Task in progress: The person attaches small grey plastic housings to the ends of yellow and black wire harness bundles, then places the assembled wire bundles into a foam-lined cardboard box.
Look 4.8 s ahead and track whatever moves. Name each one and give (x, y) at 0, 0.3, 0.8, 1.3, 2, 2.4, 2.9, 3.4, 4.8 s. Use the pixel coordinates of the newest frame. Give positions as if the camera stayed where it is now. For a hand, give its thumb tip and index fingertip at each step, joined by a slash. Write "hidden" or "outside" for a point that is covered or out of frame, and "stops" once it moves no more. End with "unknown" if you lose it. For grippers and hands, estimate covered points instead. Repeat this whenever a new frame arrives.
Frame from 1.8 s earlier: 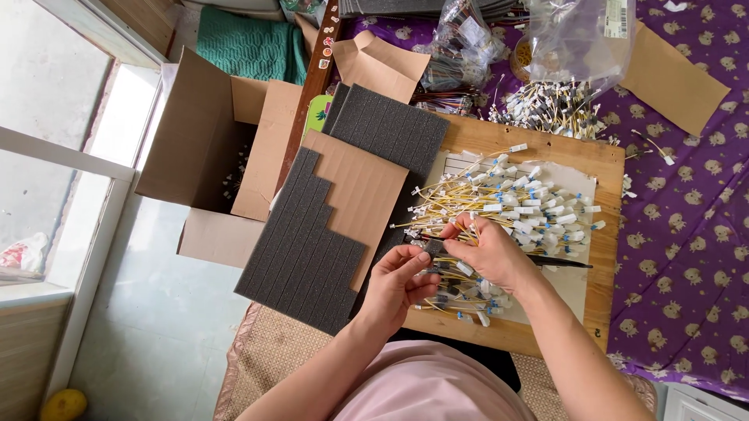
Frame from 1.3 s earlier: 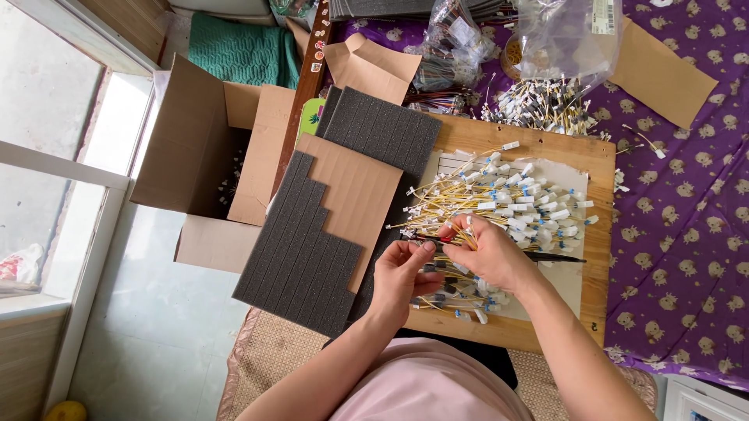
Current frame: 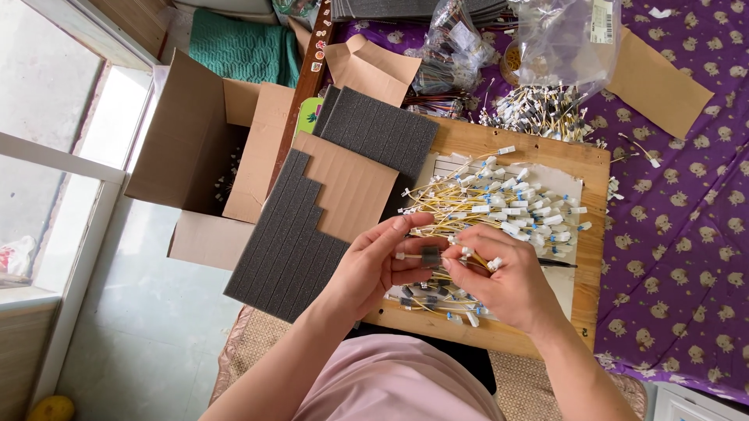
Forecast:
handful of yellow wires with white connectors: (476, 258) (474, 247) (490, 225) (457, 236) (459, 235) (457, 235) (456, 234) (463, 237) (475, 242)
small grey foam strip: hidden hidden hidden hidden (352, 234) (422, 250) (424, 246) (423, 251) (432, 243)
left hand: (404, 222)/(431, 218) (426, 274)/(427, 212) (422, 275)/(426, 262) (308, 235)/(321, 213) (345, 241)/(338, 236) (418, 258)/(413, 260) (423, 249)/(415, 253) (412, 246)/(433, 277) (429, 264)/(423, 200)
right hand: (449, 260)/(448, 260) (442, 261)/(442, 263) (477, 225)/(474, 204) (425, 242)/(419, 238) (439, 252)/(438, 245) (432, 248)/(433, 240) (435, 249)/(436, 243) (439, 242)/(437, 240) (443, 248)/(441, 253)

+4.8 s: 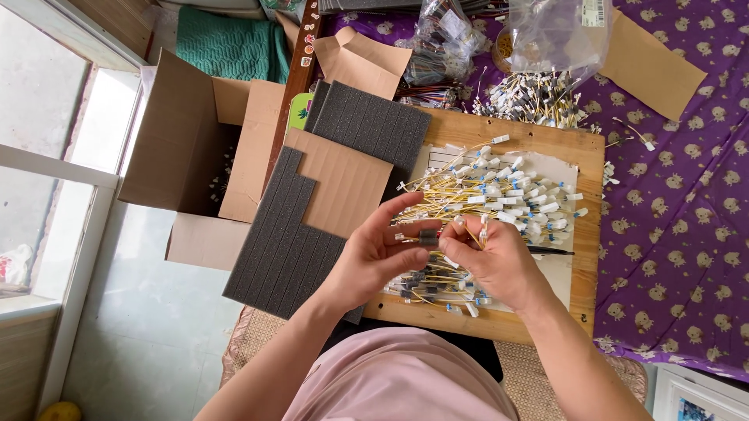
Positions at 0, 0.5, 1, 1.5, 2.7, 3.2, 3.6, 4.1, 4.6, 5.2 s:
handful of yellow wires with white connectors: (472, 234) (504, 221) (471, 223) (447, 236) (448, 238) (448, 239) (468, 247) (463, 265) (466, 254) (495, 227)
small grey foam strip: hidden hidden hidden (301, 202) (417, 244) (419, 236) (420, 228) (417, 248) (419, 253) hidden
left hand: (427, 258)/(418, 194) (428, 262)/(427, 249) (296, 223)/(318, 193) (303, 209)/(301, 194) (412, 253)/(407, 253) (421, 236)/(413, 246) (378, 225)/(424, 238) (407, 244)/(415, 232) (418, 277)/(409, 213) (416, 275)/(424, 262)
right hand: (440, 242)/(439, 247) (479, 211)/(462, 212) (460, 229)/(457, 203) (436, 245)/(428, 234) (430, 239)/(423, 227) (438, 247)/(427, 229) (436, 248)/(432, 248) (432, 260)/(429, 261) (434, 260)/(433, 274) (479, 228)/(481, 212)

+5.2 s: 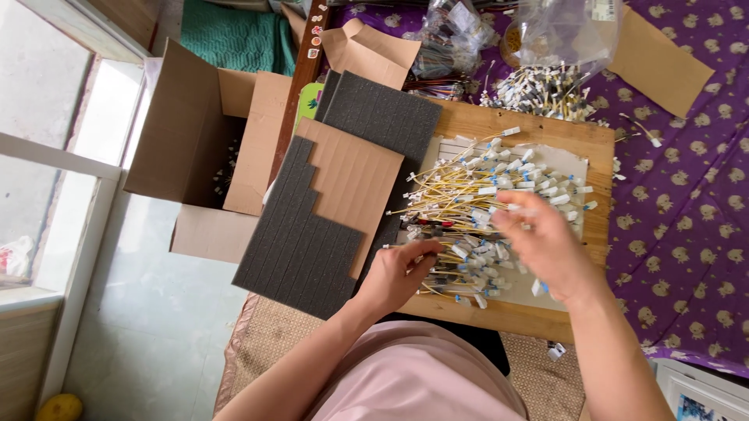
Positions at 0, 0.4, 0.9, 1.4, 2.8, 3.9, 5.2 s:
handful of yellow wires with white connectors: (513, 213) (467, 241) (456, 226) (461, 231) (462, 235) (465, 229) (485, 250)
small grey foam strip: hidden hidden hidden hidden (305, 150) (432, 229) (443, 235)
left hand: (430, 262)/(438, 249) (442, 241)/(443, 231) (381, 202)/(384, 193) (306, 174)/(315, 140) (310, 168)/(289, 149) (428, 234)/(420, 243) (418, 215)/(430, 207)
right hand: (497, 214)/(498, 199) (441, 251)/(429, 249) (438, 232)/(438, 221) (441, 233)/(438, 224) (443, 237)/(440, 224) (449, 234)/(439, 221) (461, 242)/(451, 240)

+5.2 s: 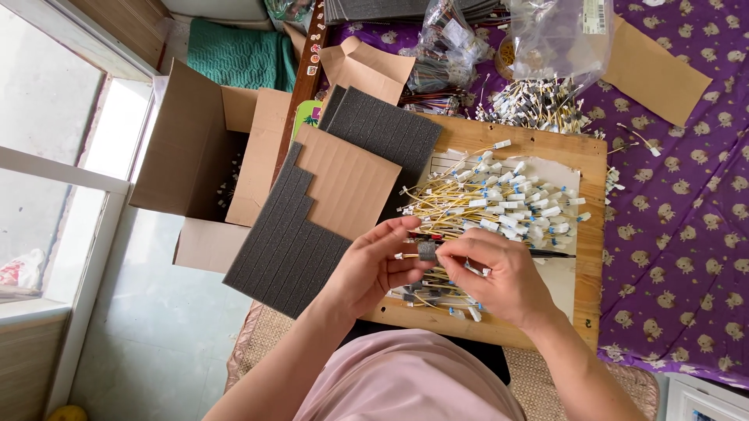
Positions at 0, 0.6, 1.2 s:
left hand: (403, 231)/(416, 222) (420, 261)/(420, 220) (437, 280)/(441, 247)
right hand: (443, 257)/(433, 256) (436, 278)/(438, 282) (442, 276)/(440, 280)

